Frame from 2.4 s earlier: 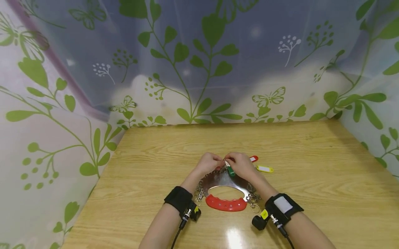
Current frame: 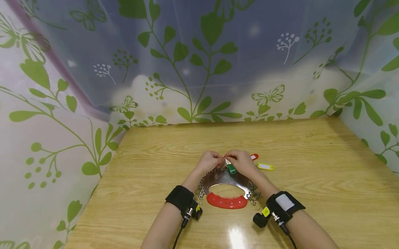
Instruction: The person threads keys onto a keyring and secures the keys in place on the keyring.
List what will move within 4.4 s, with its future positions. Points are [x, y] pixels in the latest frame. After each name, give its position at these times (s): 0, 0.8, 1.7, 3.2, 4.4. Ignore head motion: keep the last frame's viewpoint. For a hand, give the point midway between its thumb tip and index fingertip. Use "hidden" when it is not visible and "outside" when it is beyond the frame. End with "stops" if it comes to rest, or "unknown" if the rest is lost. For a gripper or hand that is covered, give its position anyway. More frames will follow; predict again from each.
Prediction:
silver key with green tag: [230, 167] [229, 166] [227, 157] [218, 153] [220, 157]
left hand: [223, 159] [220, 157] [217, 155] [212, 158] [212, 158]
right hand: [224, 156] [224, 154] [223, 148] [214, 148] [216, 149]

